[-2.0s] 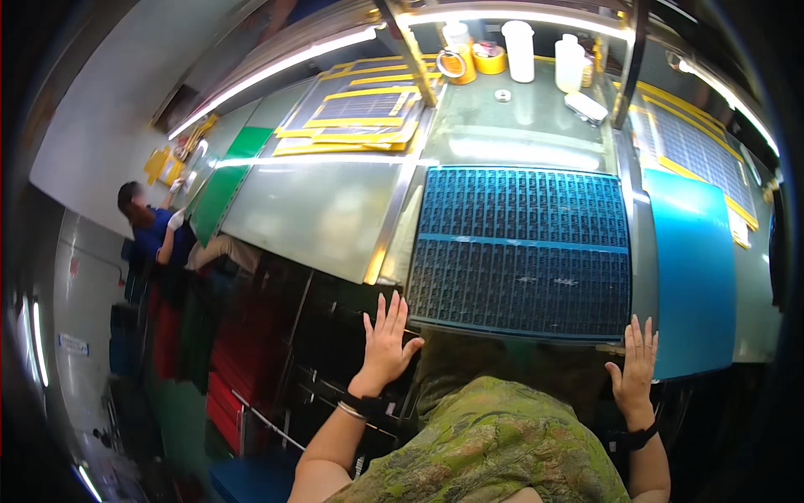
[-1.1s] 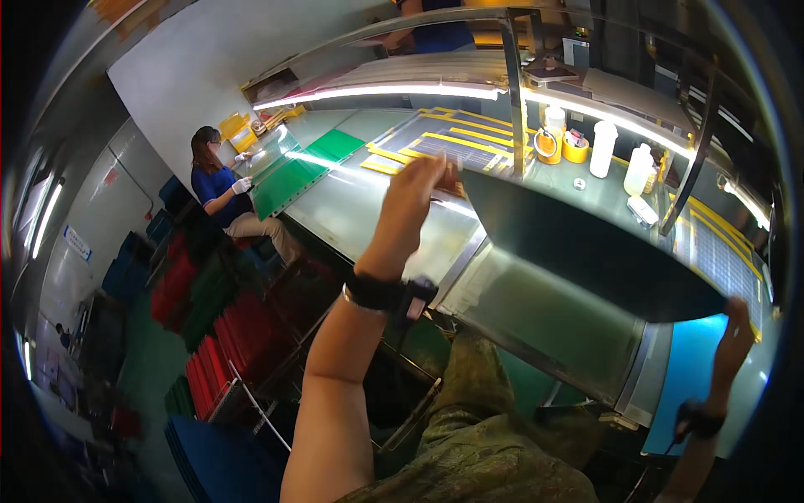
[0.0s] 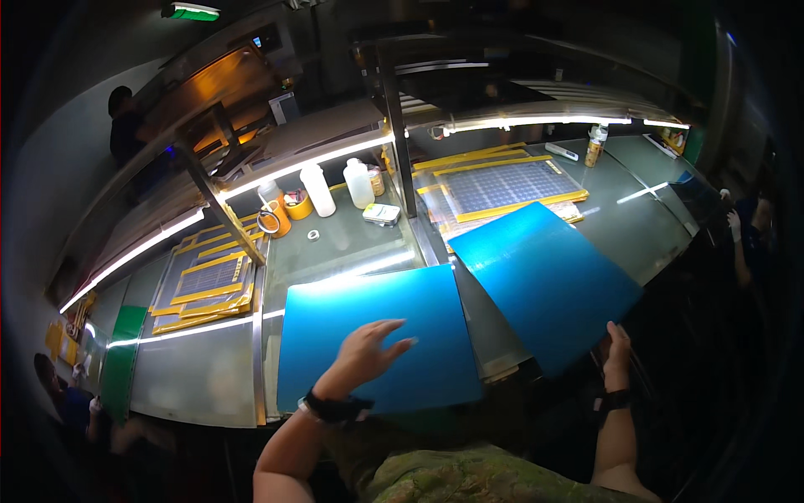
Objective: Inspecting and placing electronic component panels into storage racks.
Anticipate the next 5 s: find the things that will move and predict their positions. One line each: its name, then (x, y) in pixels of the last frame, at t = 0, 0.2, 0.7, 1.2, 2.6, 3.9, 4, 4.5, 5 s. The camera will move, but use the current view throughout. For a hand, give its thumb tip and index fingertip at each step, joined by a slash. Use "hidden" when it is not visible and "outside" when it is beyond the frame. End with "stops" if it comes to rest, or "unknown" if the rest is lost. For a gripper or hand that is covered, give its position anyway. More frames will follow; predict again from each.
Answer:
blue coated panel: (546, 279) (569, 283) (532, 294) (526, 295) (525, 282) stops
film with dense circuit pattern: hidden hidden (529, 290) (560, 258) (376, 342) (359, 345) (371, 343) (378, 347) (382, 351)
left hand: (411, 347)/(401, 326) (502, 310)/(504, 305) (488, 302)/(525, 305) (499, 312)/(505, 321) (276, 401)/(271, 396) (282, 414)/(283, 395) (289, 418)/(290, 400) (307, 363)/(296, 342) (307, 314)/(288, 300)
right hand: (609, 321)/(605, 322) (641, 314)/(641, 294) (524, 399)/(526, 384) (617, 278)/(617, 285) (481, 399)/(489, 402) (475, 378)/(465, 345) (460, 325)/(456, 294) (451, 291)/(450, 263) (453, 297)/(455, 269)

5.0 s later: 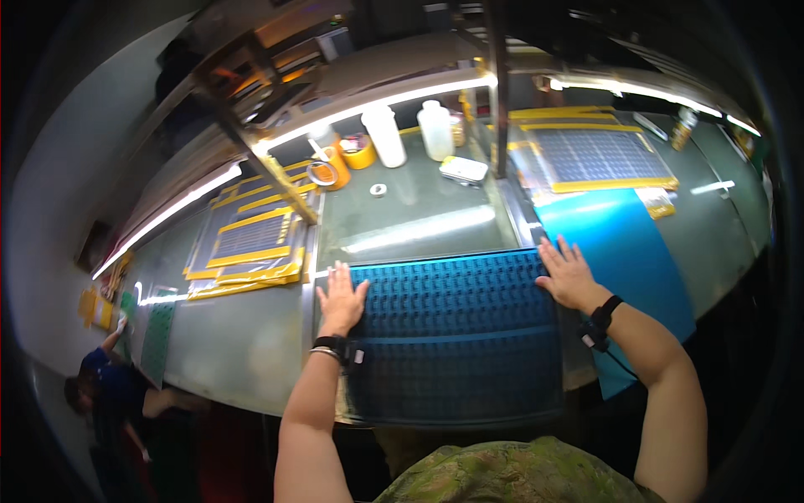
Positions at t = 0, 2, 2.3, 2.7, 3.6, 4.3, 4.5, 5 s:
blue coated panel: (622, 267) (622, 267) (622, 267) (602, 298) (686, 446) (623, 412) (622, 408) (624, 402)
left hand: (368, 284)/(344, 265) (386, 390)/(377, 365) (448, 363)/(443, 335) (527, 378)/(537, 343) (458, 375)/(467, 341) (419, 401)/(442, 347) (421, 402)/(443, 346) unknown
right hand: (539, 283)/(544, 249) (642, 10)/(629, 11) (674, 206)/(681, 209) (653, 351)/(667, 349) (653, 471)/(642, 477) (596, 425)/(591, 431) (596, 423)/(592, 429) (598, 421)/(594, 425)

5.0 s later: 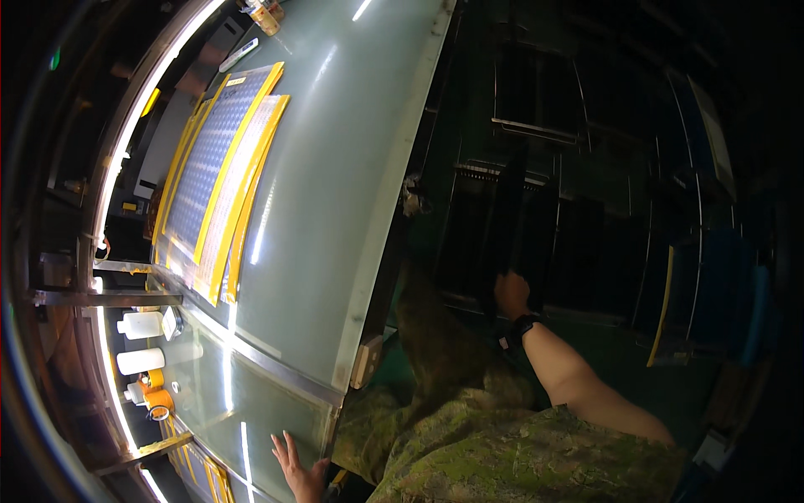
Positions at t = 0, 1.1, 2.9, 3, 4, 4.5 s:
blue coated panel: hidden hidden hidden hidden (105, 140) (234, 216)
film with black striped pattern: hidden hidden hidden hidden (114, 132) (244, 204)
right hand: (501, 275)/(504, 279) (503, 277)/(509, 282) (520, 206)/(520, 206) (511, 131)/(505, 135) (119, 150)/(123, 153) (393, 200)/(386, 200)

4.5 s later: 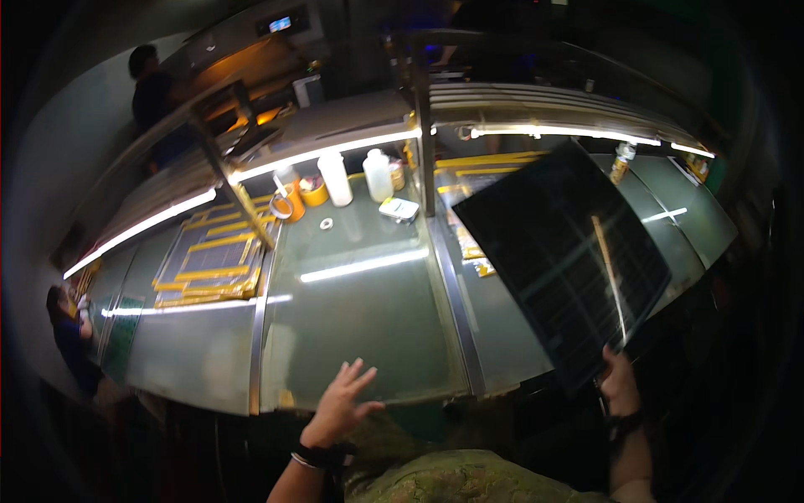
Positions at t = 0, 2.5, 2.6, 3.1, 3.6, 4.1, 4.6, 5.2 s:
blue coated panel: (565, 258) hidden hidden hidden (533, 321) stops
film with black striped pattern: (565, 258) hidden hidden hidden (521, 336) (521, 336) (521, 336) (552, 300)
blue coated panel: hidden hidden hidden hidden (130, 401) (317, 355) (360, 341) (359, 346)
right hand: (607, 343)/(600, 340) (426, 423)/(413, 410) (438, 409)/(439, 399) (380, 459)/(360, 450) (327, 451)/(316, 428) (402, 342)/(401, 338) (491, 417)/(506, 393) (565, 357)/(563, 361)

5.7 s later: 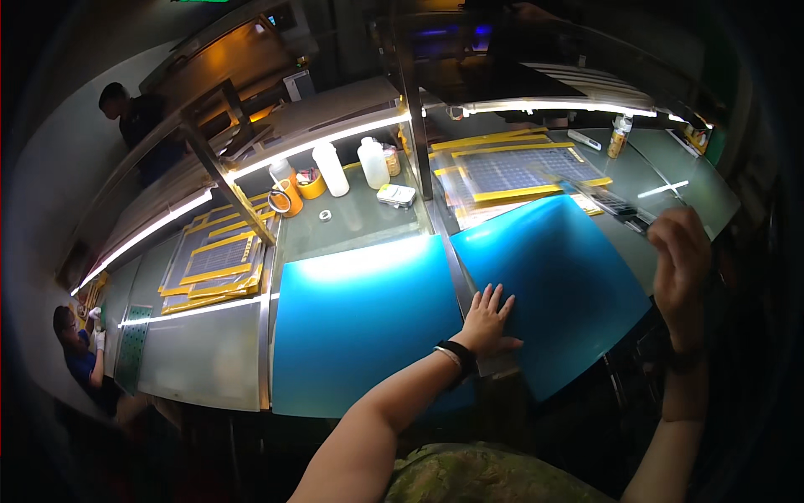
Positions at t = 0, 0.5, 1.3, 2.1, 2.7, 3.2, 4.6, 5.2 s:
film with black striped pattern: (609, 205) (544, 282) (365, 316) (365, 326) (362, 334) (359, 333) (374, 333) (376, 337)
left hand: (519, 343)/(512, 296) (431, 266)/(457, 279) (272, 390)/(274, 393) (278, 398)/(280, 397) (284, 401)/(280, 393) (293, 411)/(281, 401) (299, 423)/(294, 399) (311, 295)/(293, 276)
right hand: (661, 236)/(661, 239) (633, 381)/(634, 375) (485, 391)/(489, 393) (484, 395)/(491, 399) (497, 383)/(499, 389) (501, 380)/(503, 386) (447, 271)/(450, 241) (451, 275)/(452, 243)

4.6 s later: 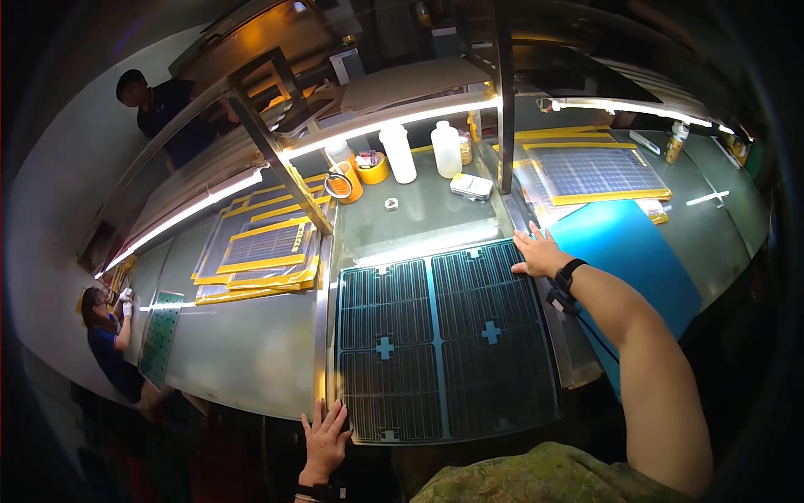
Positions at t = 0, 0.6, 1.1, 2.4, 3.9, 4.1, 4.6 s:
blue coated panel: (628, 270) (628, 270) (628, 270) (628, 270) (731, 226) (625, 316) (570, 308)
blue coated panel: (440, 342) (440, 342) (440, 342) (384, 265) (407, 355) stops
left hand: (349, 435)/(344, 410) (362, 294)/(341, 272) (357, 293)/(329, 273) (341, 411)/(312, 358) (527, 336)/(547, 313) (494, 309)/(558, 302) (525, 339)/(536, 339)
right hand: (512, 273)/(515, 240) (517, 277)/(518, 242) (537, 378)/(540, 335) (574, 175)/(574, 192) (727, 371)/(724, 369) (703, 358)/(701, 349) (591, 432)/(601, 400)

